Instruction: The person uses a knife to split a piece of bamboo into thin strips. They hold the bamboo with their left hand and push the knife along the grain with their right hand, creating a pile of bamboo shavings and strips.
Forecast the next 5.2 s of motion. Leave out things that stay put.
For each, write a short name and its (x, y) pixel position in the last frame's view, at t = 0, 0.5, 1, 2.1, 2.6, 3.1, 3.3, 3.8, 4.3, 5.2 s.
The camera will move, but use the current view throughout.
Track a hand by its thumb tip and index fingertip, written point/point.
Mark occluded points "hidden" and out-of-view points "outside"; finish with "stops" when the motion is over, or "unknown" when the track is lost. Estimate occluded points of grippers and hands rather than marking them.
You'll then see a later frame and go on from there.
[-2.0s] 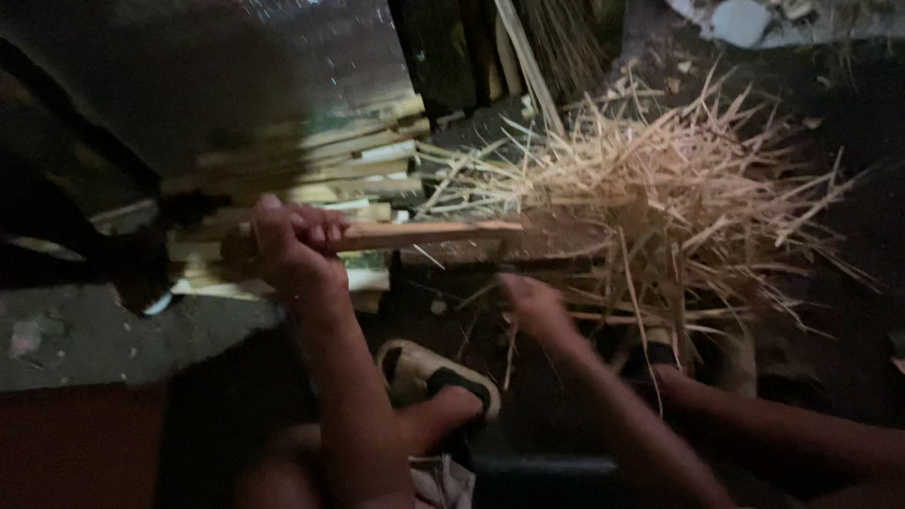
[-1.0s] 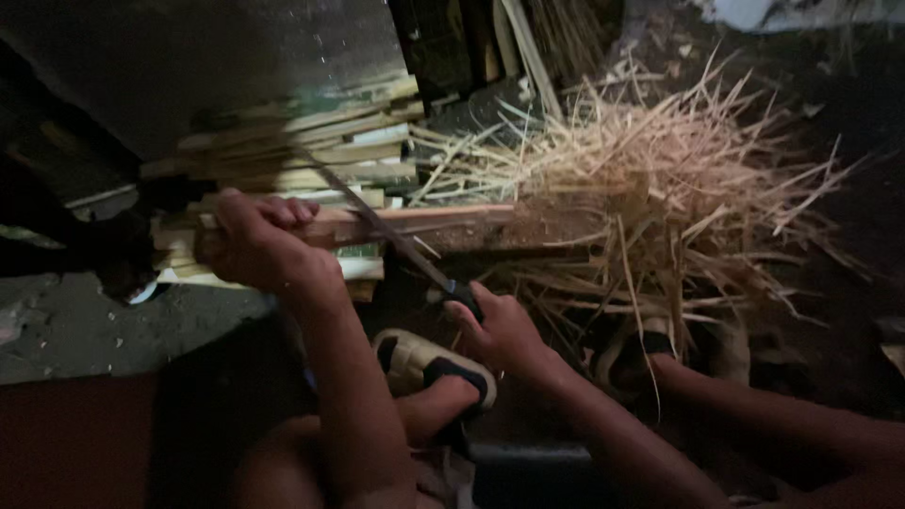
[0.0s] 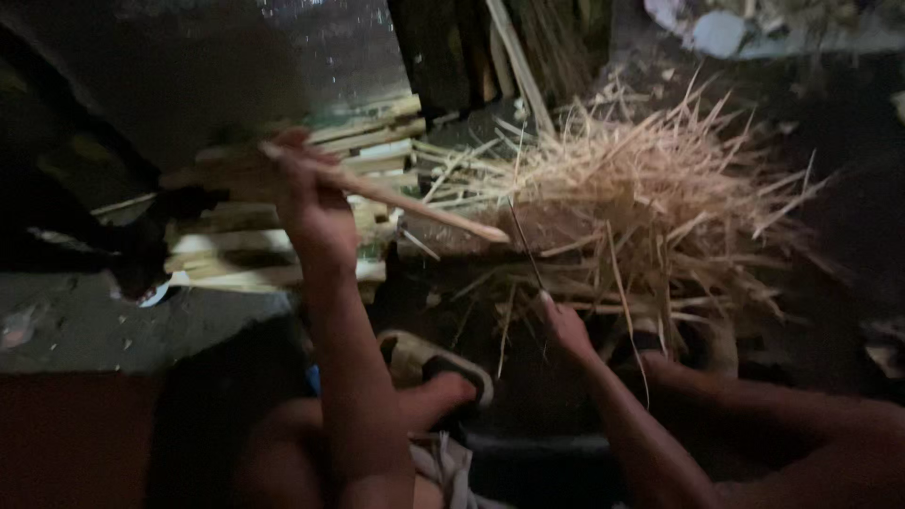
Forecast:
long knife with dark handle: (526, 249) (501, 246) (475, 249) (453, 243) (525, 259) (486, 235) (444, 239) (454, 236) (416, 223) (521, 259)
narrow bamboo strip: (385, 195) (394, 197) (368, 200) (370, 187) (361, 186) (373, 192) (368, 193) (370, 177) (355, 169) (307, 210)
left hand: (287, 159)/(307, 142) (336, 186)/(329, 177) (293, 186)/(288, 185) (296, 162)/(303, 173) (273, 154)/(282, 160) (305, 157)/(299, 161) (294, 159)/(296, 169) (288, 145)/(290, 151) (288, 133)/(243, 117) (374, 201)/(391, 211)
right hand: (542, 298)/(545, 313) (513, 272)/(522, 295) (499, 287)/(501, 300) (491, 287)/(490, 286) (530, 278)/(531, 283) (491, 263)/(492, 276) (488, 286)/(492, 296) (505, 289)/(509, 299) (473, 296)/(477, 309) (541, 301)/(546, 319)

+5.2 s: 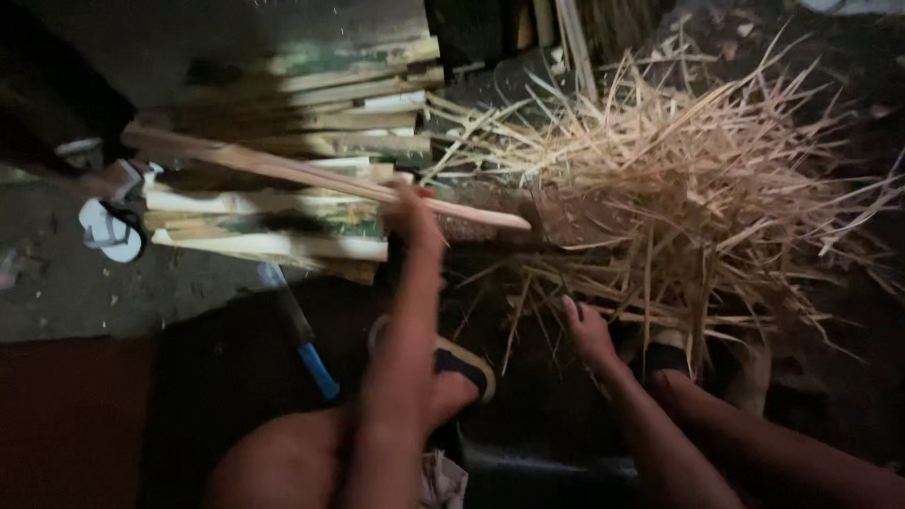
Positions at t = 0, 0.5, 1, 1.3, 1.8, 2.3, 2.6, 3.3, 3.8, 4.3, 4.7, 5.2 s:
long knife with dark handle: (552, 252) (559, 253) (553, 255) (560, 249) (558, 256) (494, 282) (506, 279) (514, 258) (354, 209) (544, 241) (519, 255) (520, 245)
narrow bamboo strip: (325, 178) (275, 197) hidden hidden hidden hidden hidden hidden hidden hidden hidden hidden
wide split bamboo piece: hidden hidden (318, 141) (284, 53) (457, 231) (488, 275) (508, 285) (503, 264) (508, 261) (487, 258) (485, 260) (448, 251)
left hand: (400, 174)/(416, 186) (340, 171)/(317, 168) (416, 146)/(415, 129) outside (340, 211)/(368, 180) (398, 259)/(376, 250) (430, 295)/(395, 269) (398, 250)/(381, 236) (400, 280)/(373, 258) (374, 276)/(349, 245) (358, 280)/(331, 250) (288, 259)/(268, 221)
right hand: (568, 301)/(569, 317) (576, 313)/(573, 314) (564, 307)/(560, 319) (566, 308)/(559, 304) (556, 323)/(567, 300) (517, 394)/(536, 365) (526, 375)/(547, 353) (529, 353)/(547, 329) (509, 386)/(529, 350) (546, 309)/(558, 297) (530, 321)/(543, 310) (543, 317)/(556, 301)

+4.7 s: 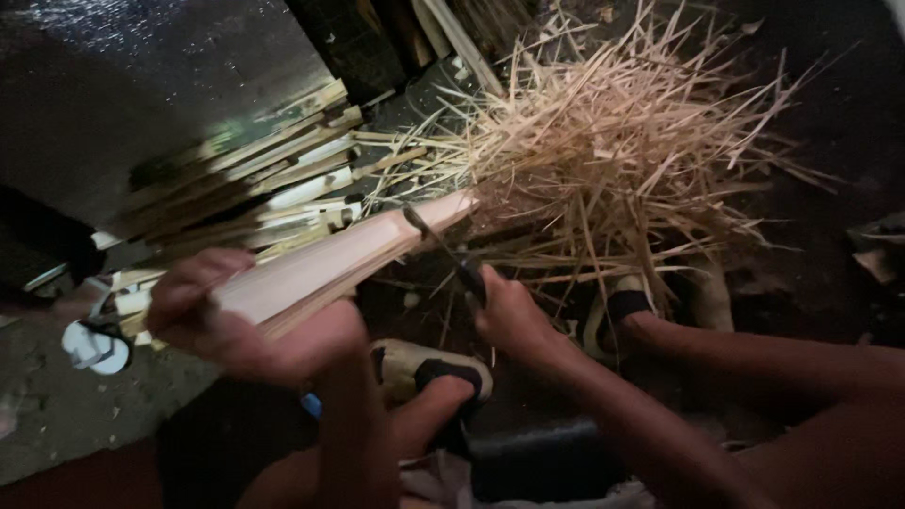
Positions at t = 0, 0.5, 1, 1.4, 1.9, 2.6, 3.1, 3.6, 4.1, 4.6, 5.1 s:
long knife with dark handle: (436, 240) (453, 230) (460, 260) (477, 249) (459, 245) (416, 258) (297, 298) (386, 218) (405, 249) (389, 244) (442, 237)
wide split bamboo piece: (346, 259) (323, 262) (300, 271) (292, 274) (374, 271) (377, 284) (377, 272) (364, 281) (352, 275) (306, 260) (295, 270)
left hand: (222, 313)/(200, 296) (161, 316)/(140, 291) (130, 309)/(131, 269) (81, 317)/(110, 276) (288, 310)/(248, 284) (302, 332)/(259, 327) (272, 361)/(218, 341) (273, 345)/(231, 342) (240, 333)/(202, 334) (111, 324)/(172, 268) (95, 353)/(150, 310)
right hand: (465, 295)/(474, 281) (496, 288)/(503, 269) (485, 309)/(489, 292) (521, 293)/(519, 267) (490, 305)/(490, 274) (459, 344)/(467, 310) (440, 370)/(451, 335) (462, 316)/(465, 288) (460, 327)/(466, 306) (453, 302)/(458, 282) (477, 280)/(475, 247)

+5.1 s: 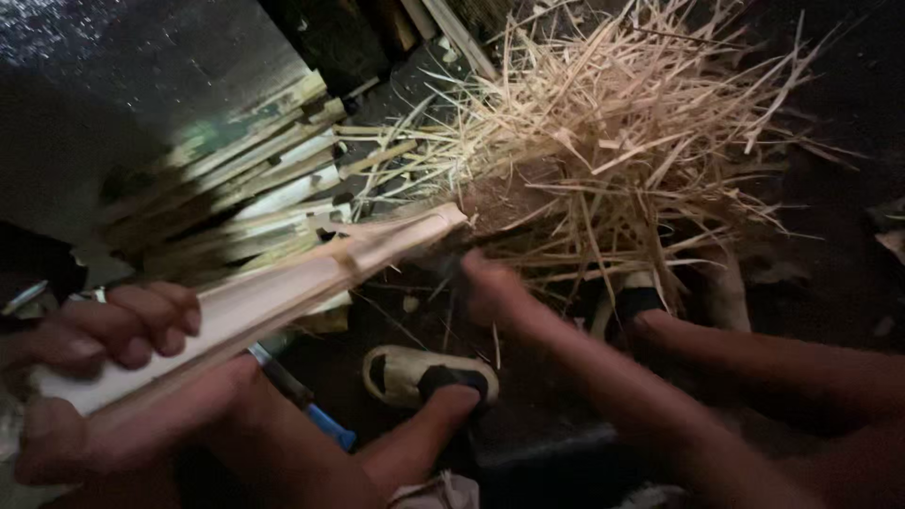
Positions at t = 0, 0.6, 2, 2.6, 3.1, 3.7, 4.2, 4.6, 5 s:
long knife with dark handle: (431, 243) (461, 240) (364, 274) (432, 254) (472, 233) (485, 250) (337, 321) (301, 330) (385, 273)
wide split bamboo piece: (269, 301) (268, 300) (324, 309) (320, 307) (270, 309) (307, 321) (313, 303) (313, 305) (270, 296)
left hand: (41, 419)/(106, 360) (42, 421)/(117, 342) (174, 330)/(208, 303) (200, 360)/(204, 340) (79, 386)/(94, 333) (139, 370)/(164, 330) (149, 343)/(171, 334) (128, 362)/(150, 315) (40, 371)/(84, 333)
right hand: (469, 287)/(465, 253) (498, 300)/(503, 281) (439, 372)/(459, 377) (458, 314)/(473, 324) (494, 268)/(509, 282) (506, 287)/(513, 301) (427, 384)/(443, 375) (432, 392)/(432, 373) (442, 320)/(446, 312)

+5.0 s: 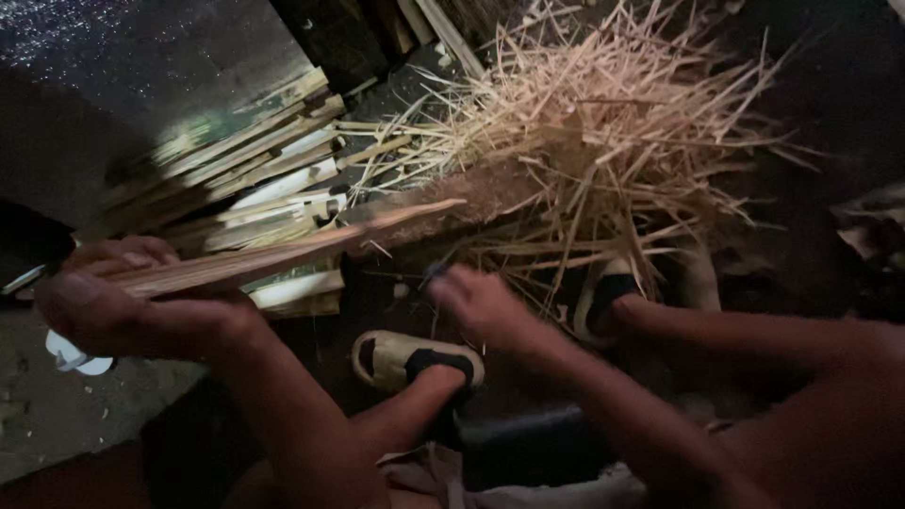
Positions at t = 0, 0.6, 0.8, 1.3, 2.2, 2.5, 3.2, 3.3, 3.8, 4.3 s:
long knife with dark handle: (389, 247) (475, 224) (460, 214) (357, 271) (482, 216) (379, 243) (403, 214) (364, 243) (436, 235) (482, 219)
left hand: (80, 297)/(115, 276) (65, 328)/(96, 293) (64, 308)/(117, 293) (159, 282)/(179, 272) (58, 315)/(105, 278) (137, 267)/(159, 276) (96, 278)/(131, 272) (97, 279)/(137, 278) (64, 279)/(67, 273) (38, 282)/(83, 260)
right hand: (443, 291)/(447, 287) (489, 248)/(506, 257) (502, 253)/(517, 259) (437, 331)/(445, 334) (502, 231)/(512, 244) (436, 296)/(445, 297) (437, 259)/(457, 274) (420, 296)/(431, 299) (466, 262)/(472, 268) (506, 253)/(515, 262)

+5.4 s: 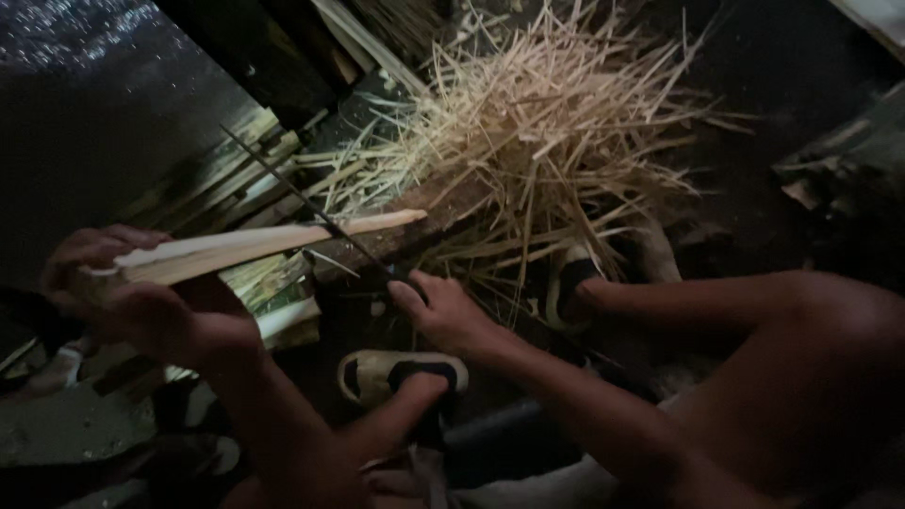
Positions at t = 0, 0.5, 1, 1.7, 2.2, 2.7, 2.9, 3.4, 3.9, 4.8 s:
long knife with dark handle: (328, 223) (344, 247) (401, 240) (343, 267) (314, 277) (316, 213) (288, 271) (219, 241) (354, 218) (351, 247)
wide split bamboo piece: (254, 245) (231, 248) (220, 247) (258, 258) (247, 249) (251, 242) (246, 243) (253, 229) (237, 237) (230, 248)
left hand: (134, 294)/(101, 256) (85, 312)/(79, 269) (41, 322)/(58, 276) (203, 276)/(140, 273) (183, 274)/(85, 289) (190, 250)/(130, 254) (181, 241)/(113, 248) (155, 272)/(102, 245) (120, 253)/(83, 260) (121, 263)/(57, 267)
right hand: (387, 283)/(405, 296) (399, 293)/(408, 296) (439, 271)/(453, 276) (377, 310)/(389, 302) (384, 329)/(383, 324) (376, 276)/(401, 284) (393, 339)/(396, 332) (414, 340)/(413, 332) (438, 272)/(441, 279) (384, 284)/(396, 285)

